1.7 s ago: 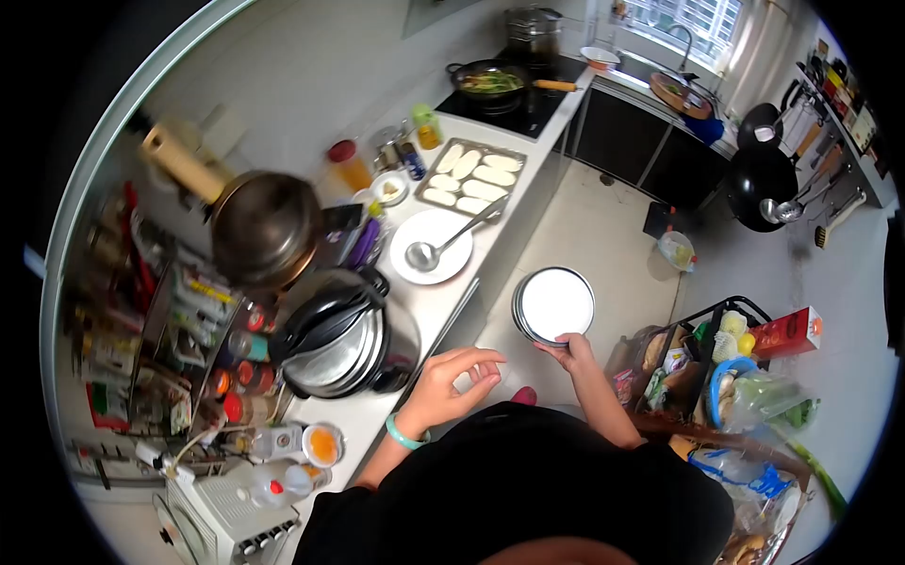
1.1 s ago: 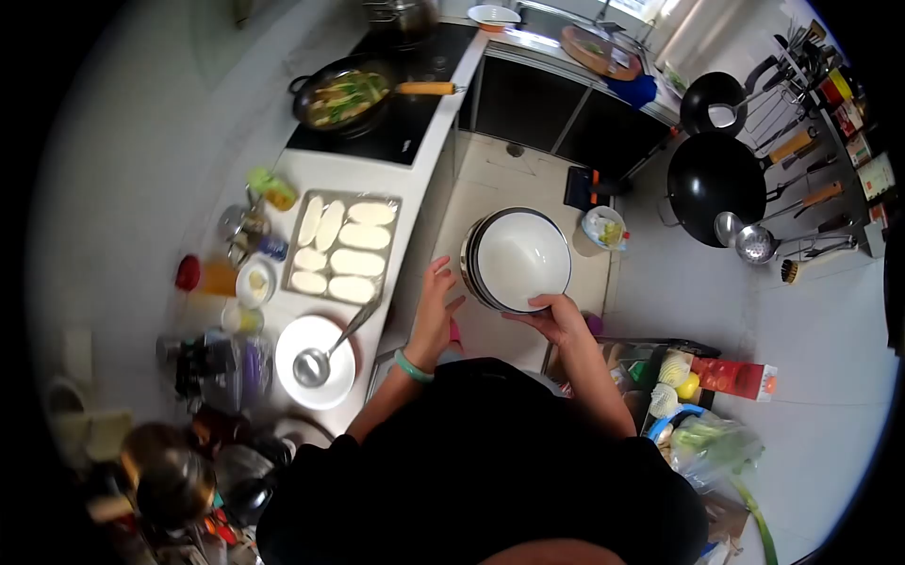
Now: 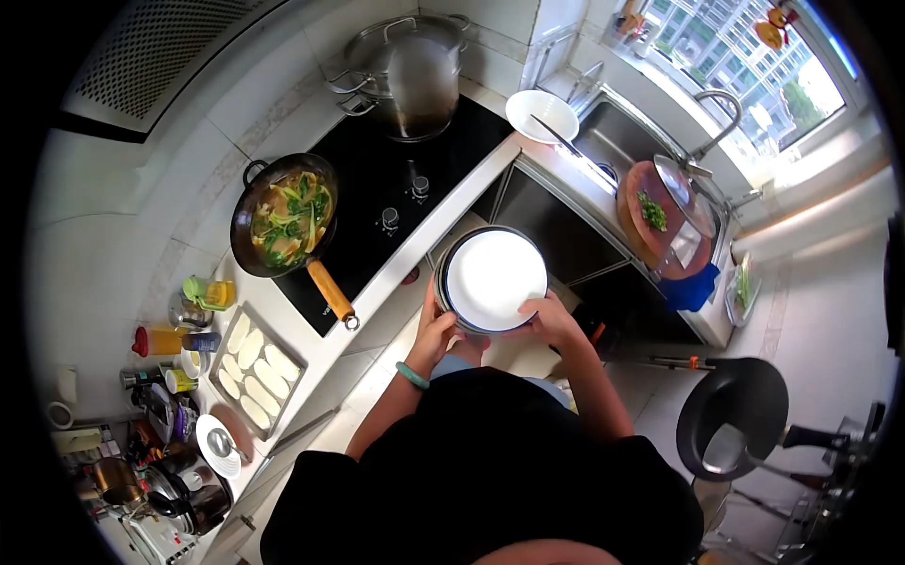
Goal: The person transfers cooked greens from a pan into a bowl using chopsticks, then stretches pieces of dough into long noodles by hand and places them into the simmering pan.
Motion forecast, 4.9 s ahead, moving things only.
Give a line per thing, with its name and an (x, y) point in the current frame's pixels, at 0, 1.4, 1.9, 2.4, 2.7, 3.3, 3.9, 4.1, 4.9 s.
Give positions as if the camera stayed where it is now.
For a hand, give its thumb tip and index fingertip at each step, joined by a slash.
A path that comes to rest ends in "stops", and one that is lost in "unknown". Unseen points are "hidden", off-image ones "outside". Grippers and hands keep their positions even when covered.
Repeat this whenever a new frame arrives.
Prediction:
stainless steel bowl: (485, 282) (429, 183) (437, 169) (596, 119) (658, 118) (665, 122) (656, 122) stops
white enamel bowl with dark rim: (496, 278) (482, 148) (481, 133) stops
curved metal faucet with lever: (728, 113) (728, 113) (728, 113) (728, 113) (725, 134) stops
left hand: (457, 315)/(443, 273) (429, 215)/(428, 204) (429, 198)/(428, 187) (576, 125)/(577, 127) (644, 122)/(643, 124) (658, 127)/(648, 116) (648, 120)/(637, 106) (644, 116)/(632, 104) (638, 110)/(629, 103)
right hand: (522, 312)/(513, 286) (499, 164)/(494, 160) (490, 142)/(484, 150) (684, 173)/(684, 173) (706, 181)/(716, 176) (693, 134)/(691, 127) (657, 134)/(656, 126) (651, 123)/(642, 122) (650, 138)/(649, 131)

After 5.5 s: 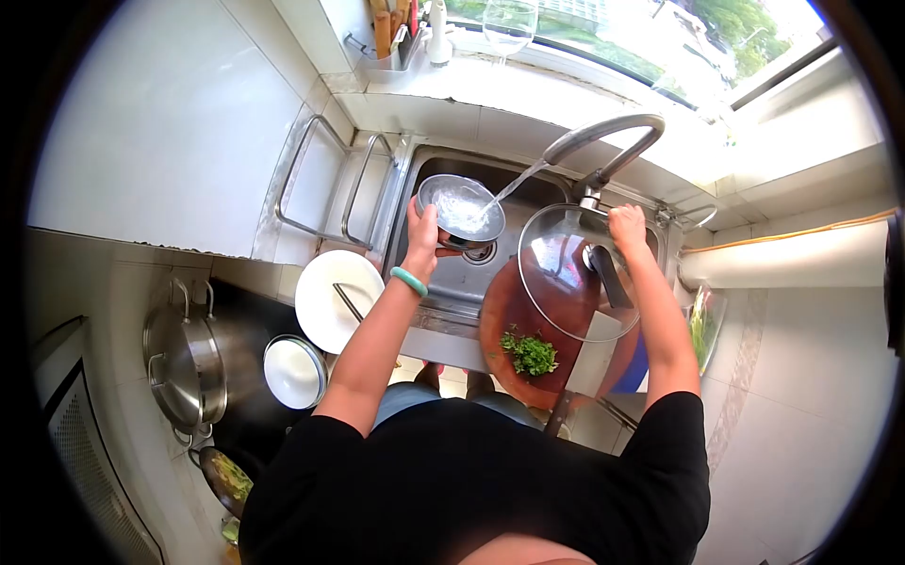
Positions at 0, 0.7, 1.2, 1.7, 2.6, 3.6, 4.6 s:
stainless steel bowl: (460, 210) (428, 193) (390, 241) (331, 439) outside outside outside
pair of dark chopsticks: (351, 307) (351, 307) (351, 307) (364, 323) (227, 470) (226, 452) (232, 468)
curved metal faucet with lever: (639, 141) (635, 137) (627, 158) stops
bunch of cooked greens: (229, 477) (229, 477) (229, 477) (229, 477) (229, 477) (246, 489) (249, 504)
left hand: (434, 210)/(420, 198) (440, 238)/(424, 204) (382, 279)/(347, 263) (316, 472)/(327, 447) outside outside outside
right hand: (611, 219)/(614, 223) (599, 228)/(615, 221) (485, 295)/(485, 272) (366, 332)/(360, 334) (215, 488)/(221, 486) (215, 466)/(215, 464) (217, 482)/(218, 480)

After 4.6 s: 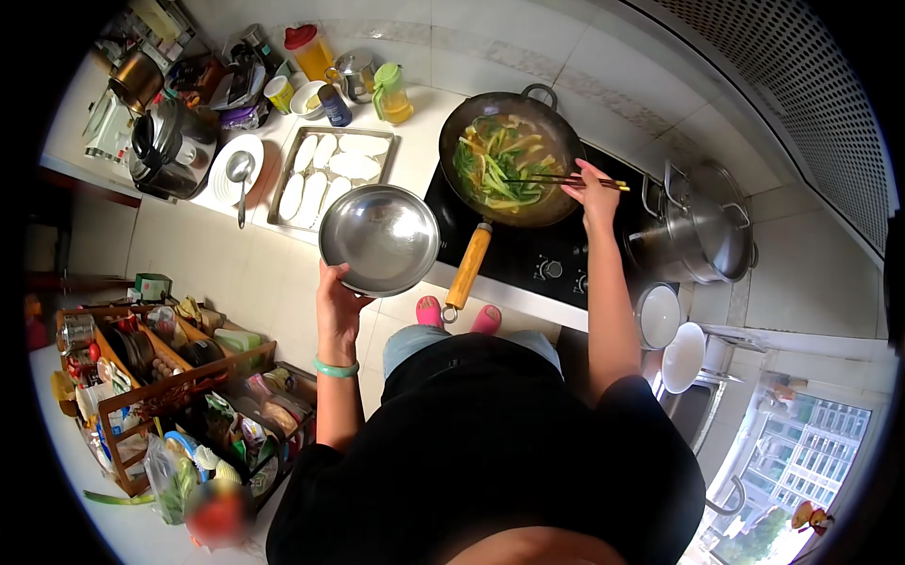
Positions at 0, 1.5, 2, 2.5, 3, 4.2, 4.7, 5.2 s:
stainless steel bowl: (379, 240) (426, 195) (401, 204) (415, 196) (604, 254) (648, 422) (642, 418) (640, 423)
pair of dark chopsticks: (566, 181) (621, 144) (625, 168) (594, 180) (678, 398) (692, 485) (696, 471) (709, 463)
bunch of cooked greens: (499, 172) (556, 127) (530, 145) (513, 159) stops
left hand: (342, 266)/(343, 243) (394, 227)/(381, 184) (372, 228)/(368, 206) (384, 225)/(371, 195) (572, 262)/(566, 218) (648, 419)/(651, 404) (644, 409)/(642, 399) (636, 325)/(626, 300)
right hand: (583, 169)/(574, 162) (654, 153)/(648, 141) (634, 159)/(628, 148) (601, 169)/(594, 161) (682, 405)/(687, 392) (684, 507)/(687, 499) (687, 495)/(691, 486) (701, 490)/(704, 480)

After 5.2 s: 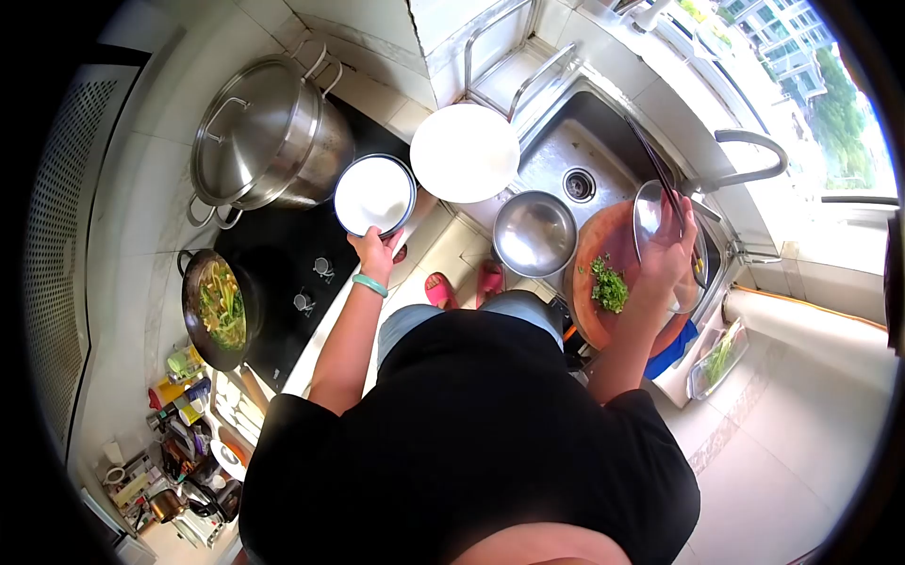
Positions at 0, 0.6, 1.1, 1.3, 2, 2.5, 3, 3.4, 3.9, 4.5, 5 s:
white enamel bowl with dark rim: (375, 196) (483, 223) (540, 236) (542, 236) (533, 233) stops
large white ribbed bowl: (465, 153) (465, 153) (465, 153) (465, 153) (464, 153) (465, 154) (443, 167) (284, 351) (208, 453) (211, 441) (207, 442)
pair of dark chopsticks: (659, 172) (661, 197) (671, 234) (664, 227) (611, 188) (607, 188) (593, 180) (390, 195) (229, 303) (211, 305) (211, 283)
left hand: (379, 225)/(357, 222) (444, 243)/(437, 218) (505, 241)/(493, 218) (510, 238)/(488, 219) (458, 191)/(446, 174) (443, 188)/(450, 176) (432, 213)/(423, 192) (289, 397)/(295, 368) (231, 479)/(229, 462) (233, 465)/(229, 448) (229, 462)/(223, 447)
right hand: (691, 216)/(682, 199) (690, 239)/(683, 222) (695, 273)/(689, 257) (690, 263)/(683, 247) (661, 210)/(643, 202) (656, 212)/(641, 203) (655, 195)/(619, 187) (450, 166)/(418, 183) (219, 302)/(222, 310) (203, 300)/(199, 295) (208, 280)/(210, 283)

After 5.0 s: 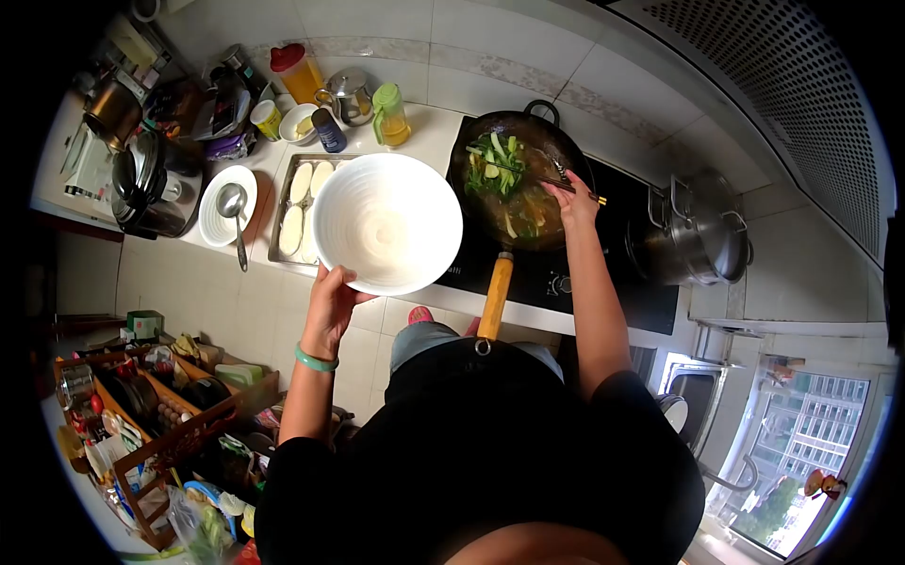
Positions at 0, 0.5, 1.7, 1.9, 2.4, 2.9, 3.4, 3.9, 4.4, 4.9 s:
large white ribbed bowl: (386, 225) (403, 199) (439, 195) (455, 193) (522, 172) (515, 184) (507, 186) (513, 187) (568, 216) (613, 239)
pair of dark chopsticks: (568, 178) (568, 165) (611, 162) (613, 158) (575, 165) (602, 186) (592, 203) (592, 235) (659, 272) (765, 392)
bunch of cooked greens: (495, 164) (518, 145) (556, 134) (559, 131) (514, 147) (516, 192) (510, 193) (516, 196) (552, 216) (552, 213)
left hand: (352, 272)/(351, 240) (369, 239)/(364, 204) (409, 227)/(381, 193) (431, 217)/(404, 185) (498, 204)/(475, 172) (491, 225)/(466, 189) (483, 229)/(464, 197) (482, 231)/(465, 192) (529, 254)/(512, 211) (563, 263)/(557, 234)
right hand: (575, 176)/(565, 174) (603, 180)/(594, 170) (643, 176)/(632, 164) (645, 173)/(634, 162) (617, 176)/(604, 165) (634, 160)/(615, 161) (615, 184)/(599, 187) (627, 226)/(608, 226) (700, 284)/(684, 278) (775, 425)/(770, 415)

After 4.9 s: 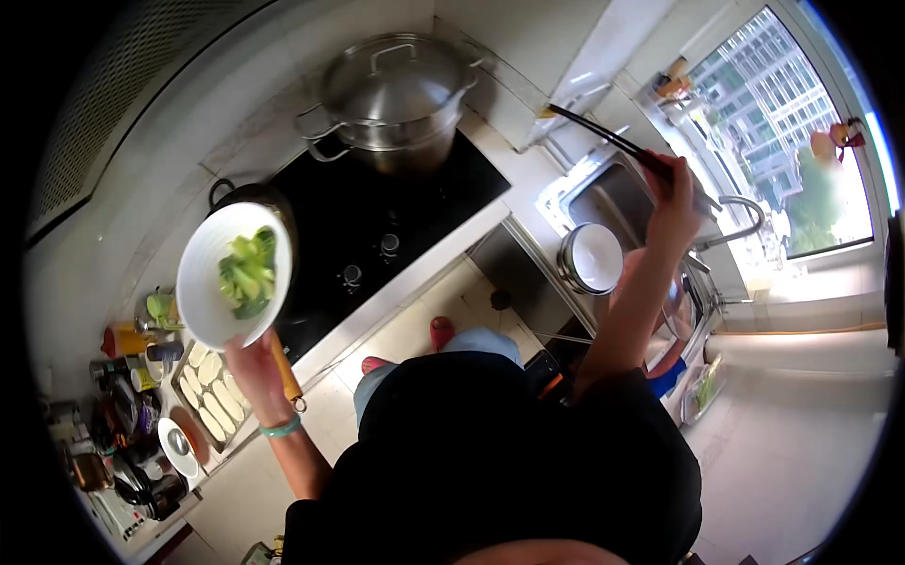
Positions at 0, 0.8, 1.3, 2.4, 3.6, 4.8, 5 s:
large white ribbed bowl: (233, 275) (174, 338) (196, 371) (193, 367) (192, 329) (190, 377) (187, 378)
pair of dark chopsticks: (622, 144) (373, 190) (253, 245) (249, 212) (203, 203) (238, 240) (238, 234)
bunch of cooked greens: (247, 273) (185, 333) (204, 366) (200, 364) (200, 330) (194, 379) (191, 380)
bunch of cooked greens: hidden (231, 253) (231, 253) (219, 255) (178, 254) (202, 365) (201, 365)
left hand: (235, 329)/(229, 307) (189, 386)/(181, 370) (212, 416)/(201, 404) (207, 408)/(193, 398) (202, 363)/(188, 356) (208, 417)/(194, 410) (207, 418)/(192, 410)
right hand: (684, 163)/(665, 158) (384, 166)/(374, 176) (242, 243)/(236, 240) (251, 197)/(247, 197) (207, 183)/(203, 178) (233, 228)/(227, 227) (232, 222)/(231, 219)

